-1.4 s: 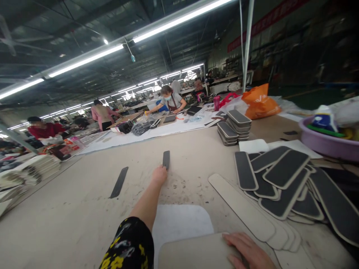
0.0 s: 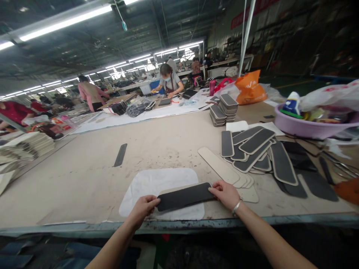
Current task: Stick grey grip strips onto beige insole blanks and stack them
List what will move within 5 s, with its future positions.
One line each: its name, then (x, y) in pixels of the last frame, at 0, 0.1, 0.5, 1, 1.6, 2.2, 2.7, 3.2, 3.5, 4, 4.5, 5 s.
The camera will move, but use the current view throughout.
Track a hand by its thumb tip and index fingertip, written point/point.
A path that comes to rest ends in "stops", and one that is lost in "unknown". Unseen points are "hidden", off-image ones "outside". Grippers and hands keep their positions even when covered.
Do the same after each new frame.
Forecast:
beige insole blank: (185, 205) (185, 205) (187, 196) stops
left hand: (161, 199)/(156, 205) (163, 196)/(157, 202) (162, 195)/(160, 199) (162, 197)/(160, 200) (161, 197)/(160, 196) (160, 199)/(158, 196) (159, 199)/(158, 196) (159, 199)/(158, 197) (159, 200)/(162, 196) (159, 205)/(164, 198) (182, 206)/(184, 206) (182, 206)/(185, 203)

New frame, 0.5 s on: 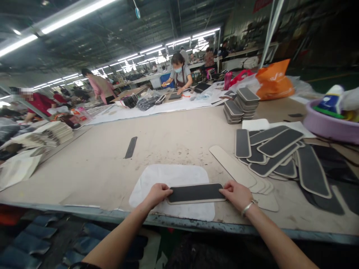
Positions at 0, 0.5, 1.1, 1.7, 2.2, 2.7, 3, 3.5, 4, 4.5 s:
left hand: (171, 191)/(169, 195) (172, 192)/(169, 196) (171, 193)/(169, 191) (169, 195)/(167, 192) (168, 194)/(167, 192) (168, 195)/(167, 192) (168, 196)/(171, 191) (168, 201)/(173, 195) (192, 205)/(194, 205) (191, 204)/(195, 202)

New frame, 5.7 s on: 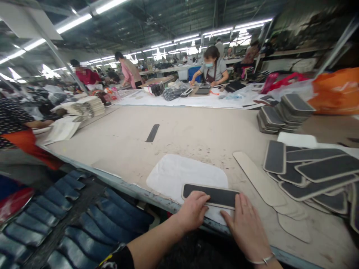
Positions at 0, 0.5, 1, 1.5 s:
beige insole blank: (211, 197) (212, 196) (213, 199) (216, 204)
grey grip strip: (211, 196) (212, 196) (213, 198) (217, 203)
left hand: (207, 207)/(211, 199) (196, 213)/(191, 189) (187, 193)/(188, 189) (193, 193)/(188, 191)
right hand: (223, 214)/(236, 196) (223, 212)/(237, 195) (248, 208)/(255, 195) (253, 213)/(256, 199)

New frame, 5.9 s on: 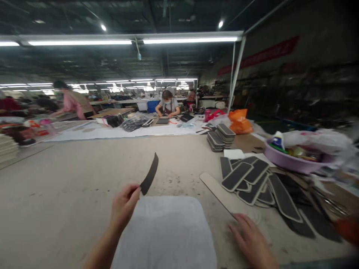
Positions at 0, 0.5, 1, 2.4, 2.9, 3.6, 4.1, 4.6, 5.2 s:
beige insole blank: (223, 196) (220, 193) (208, 242) (206, 250) (203, 245) (202, 244) (203, 241) (203, 243) (206, 244)
grey grip strip: (150, 175) (156, 192) (169, 228) (205, 242) (202, 239) (201, 239) (202, 239) (203, 241) (205, 241)
right hand: (232, 226)/(233, 214) (235, 213)/(235, 202) (227, 235)/(217, 229) (238, 247)/(246, 263) (231, 242)/(242, 260) (231, 242)/(240, 257) stops

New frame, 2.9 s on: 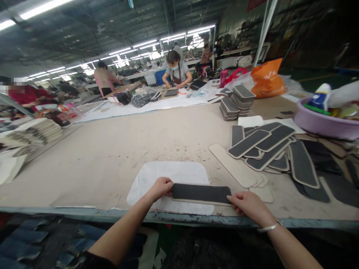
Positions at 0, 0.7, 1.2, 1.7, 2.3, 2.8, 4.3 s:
left hand: (171, 186)/(173, 189) (174, 187)/(173, 190) (174, 188)/(173, 190) (174, 188)/(173, 190) (175, 201)/(180, 196) (174, 199)/(179, 196) (194, 212)/(188, 189)
right hand: (227, 196)/(235, 209) (227, 196)/(233, 206) (227, 197)/(234, 206) (228, 198)/(234, 207) (227, 198)/(235, 207) (233, 197)/(243, 205) (215, 210)/(219, 189)

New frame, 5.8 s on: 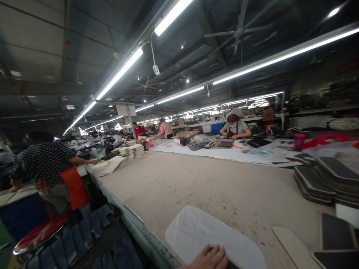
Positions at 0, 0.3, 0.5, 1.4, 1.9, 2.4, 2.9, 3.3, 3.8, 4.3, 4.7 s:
beige insole blank: (231, 265) outside outside outside outside outside outside outside outside outside outside
grey grip strip: (231, 265) outside outside outside outside outside outside outside outside outside outside
left hand: (223, 268)/(227, 260) outside/(226, 265) outside/(229, 262) outside/(233, 266) outside/(226, 262) (290, 254)/(279, 255) outside outside outside outside outside

